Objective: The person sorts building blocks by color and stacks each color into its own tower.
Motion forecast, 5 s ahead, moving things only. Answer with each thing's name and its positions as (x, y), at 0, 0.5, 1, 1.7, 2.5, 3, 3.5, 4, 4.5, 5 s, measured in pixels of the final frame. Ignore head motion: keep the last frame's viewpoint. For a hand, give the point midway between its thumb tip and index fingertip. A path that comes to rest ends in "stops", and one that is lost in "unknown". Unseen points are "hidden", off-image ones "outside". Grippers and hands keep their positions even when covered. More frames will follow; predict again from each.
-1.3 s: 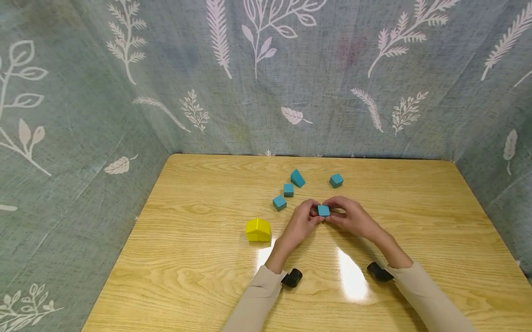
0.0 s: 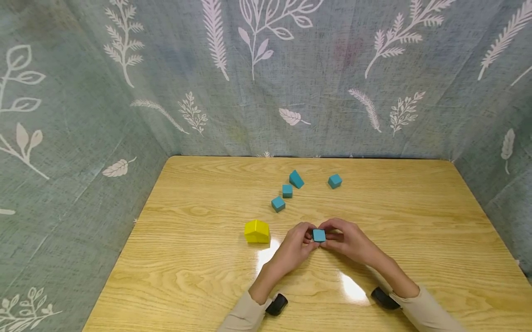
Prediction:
teal cube block: (335, 181) (335, 181) (335, 181) (335, 181) (335, 181) (334, 183) (337, 186) (338, 196) (336, 207) (336, 220)
right hand: (314, 239) (313, 239) (314, 233) (324, 206) (331, 184) (329, 183) (331, 187) (332, 197) (331, 208) (330, 222)

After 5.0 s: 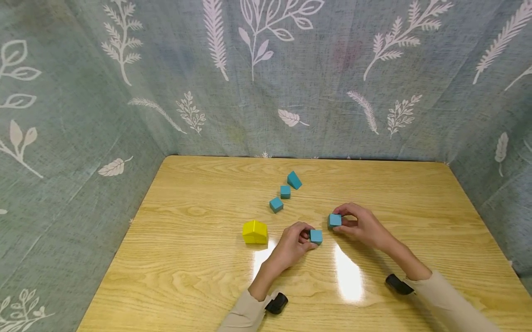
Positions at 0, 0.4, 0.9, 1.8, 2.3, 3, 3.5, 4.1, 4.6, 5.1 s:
teal cube block: (334, 221) (333, 232) (330, 237) stops
teal cube block: (285, 192) (285, 192) (285, 192) (285, 192) (285, 192) (285, 192) (285, 192) (285, 193) (288, 194) (297, 197)
right hand: (328, 223) (327, 235) (322, 239) (320, 232) (319, 208) (301, 193) (290, 190) (279, 192) (282, 195) (291, 197)

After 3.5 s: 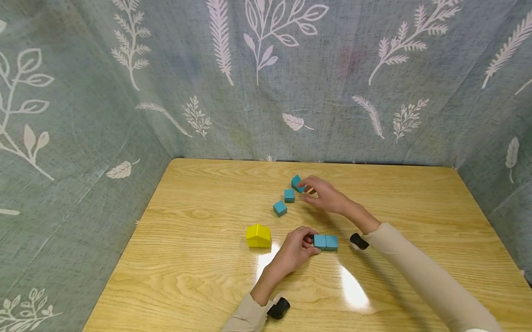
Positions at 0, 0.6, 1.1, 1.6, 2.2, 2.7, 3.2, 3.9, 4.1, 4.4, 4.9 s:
teal cube block: (289, 196) (288, 196) (292, 198) (301, 201) (317, 206) (329, 220) (329, 235) (320, 237) stops
right hand: (293, 193) (283, 195) (286, 198) (295, 200) (311, 208) (324, 221) (323, 237) (315, 239) (315, 240) (316, 241) (317, 222)

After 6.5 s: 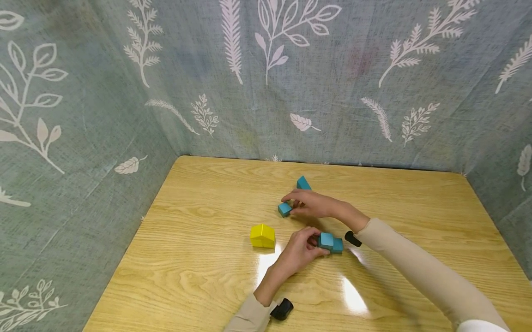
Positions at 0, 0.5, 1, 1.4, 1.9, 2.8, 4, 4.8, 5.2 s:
teal cube block: (284, 209) (288, 208) (293, 209) (294, 210) (297, 211) (326, 214) (341, 241) stops
right hand: (280, 207) (284, 209) (289, 210) (290, 209) (289, 212) (318, 214) (334, 242) stops

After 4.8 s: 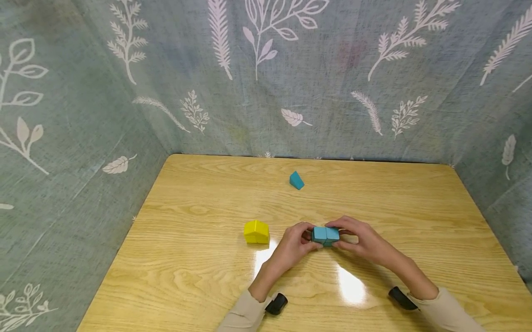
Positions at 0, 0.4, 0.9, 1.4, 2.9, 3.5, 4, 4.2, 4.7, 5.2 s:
teal triangular block: (297, 180) (297, 180) (297, 180) (297, 180) (296, 181) (303, 187) (313, 188) (318, 190) (330, 198) (337, 209)
right hand: (325, 237) (324, 234) (324, 209) (312, 191) (287, 183) (295, 188) (303, 189) (308, 190) (323, 199) (333, 210)

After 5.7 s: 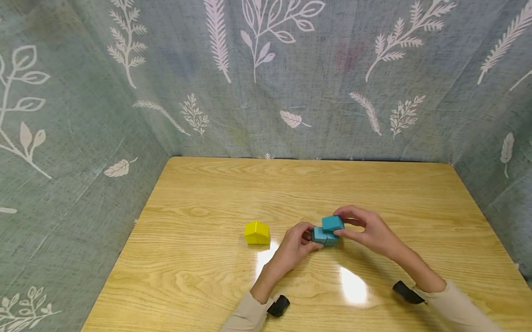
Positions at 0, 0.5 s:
right hand: (330, 226) (322, 235)

